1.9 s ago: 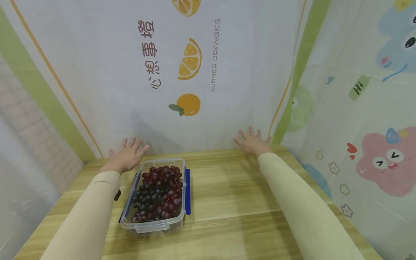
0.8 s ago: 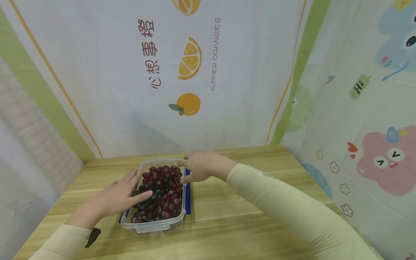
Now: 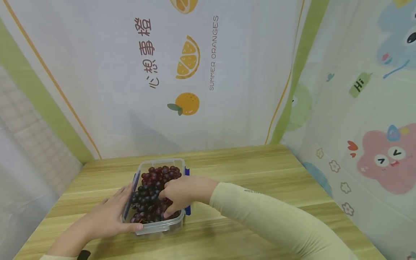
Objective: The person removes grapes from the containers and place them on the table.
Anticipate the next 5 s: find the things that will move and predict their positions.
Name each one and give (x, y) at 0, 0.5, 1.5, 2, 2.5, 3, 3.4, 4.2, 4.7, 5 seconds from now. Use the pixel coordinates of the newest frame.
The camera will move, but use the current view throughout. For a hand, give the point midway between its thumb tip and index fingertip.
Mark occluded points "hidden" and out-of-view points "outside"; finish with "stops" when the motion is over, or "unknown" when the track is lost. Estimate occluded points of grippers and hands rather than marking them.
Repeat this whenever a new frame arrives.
small red grape bunch: (169, 205) (168, 201) (170, 198) (169, 195) (171, 187) (176, 172) (185, 151) (215, 144) (226, 155) (226, 157)
clear plastic container with blue clips: (157, 197) (162, 191) (163, 188) stops
left hand: (135, 202) (140, 198) (142, 193) stops
right hand: (159, 210) (162, 206) (167, 200) (165, 197) (165, 185) (166, 166) (178, 145) (211, 139) (221, 150) (223, 155)

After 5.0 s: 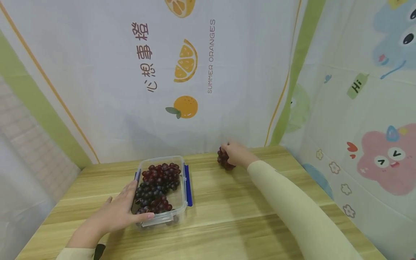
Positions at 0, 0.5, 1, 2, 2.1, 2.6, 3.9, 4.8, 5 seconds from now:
small red grape bunch: (225, 160) (225, 163) (222, 165) (214, 168) (215, 167) (221, 169) (225, 165) stops
right hand: (222, 158) (222, 168) (224, 165) (214, 169) (216, 168) (216, 165) (149, 208) (146, 213) (147, 212)

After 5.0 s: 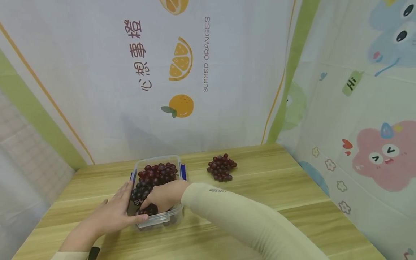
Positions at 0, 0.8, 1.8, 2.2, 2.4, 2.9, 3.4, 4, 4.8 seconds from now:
purple-red grape bunch: (151, 208) (151, 207) (154, 187) (158, 177) (164, 170) (181, 156) (209, 144) (246, 141) (267, 156)
right hand: (144, 213) (154, 210) (153, 180) (157, 171) (165, 166) (182, 154) (212, 142) (250, 137) (270, 152)

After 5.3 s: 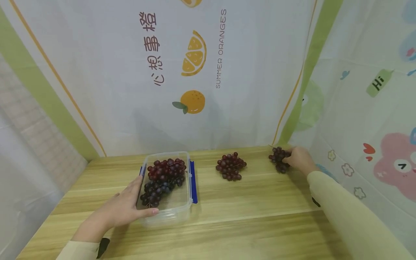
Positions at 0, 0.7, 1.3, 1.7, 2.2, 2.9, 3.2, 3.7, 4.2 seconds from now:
black grape bunch: (158, 191) (158, 191) (158, 191) (158, 191) (158, 191) (158, 191) (158, 191) (154, 201) (164, 203)
right hand: (281, 157) (279, 147) (261, 136) (246, 135) (221, 144) (166, 179) (150, 194) (146, 208) (160, 205)

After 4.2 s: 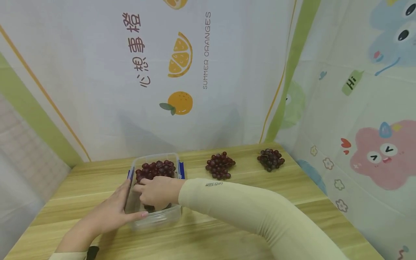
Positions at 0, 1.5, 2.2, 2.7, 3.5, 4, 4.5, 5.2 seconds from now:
black grape bunch: (153, 204) (156, 201) (142, 184) (148, 178) (178, 177) (212, 182) (226, 196) (232, 208)
right hand: (149, 208) (151, 207) (133, 187) (140, 183) (171, 180) (204, 185) (220, 199) (225, 206)

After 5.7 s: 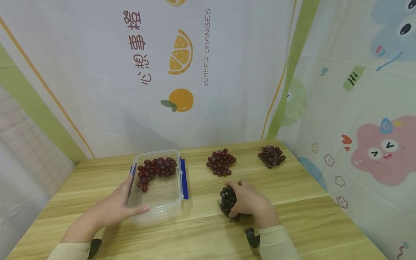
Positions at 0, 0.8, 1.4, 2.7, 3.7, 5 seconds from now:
right hand: (225, 199) (221, 198) (220, 195) (209, 180) (168, 159) (136, 168)

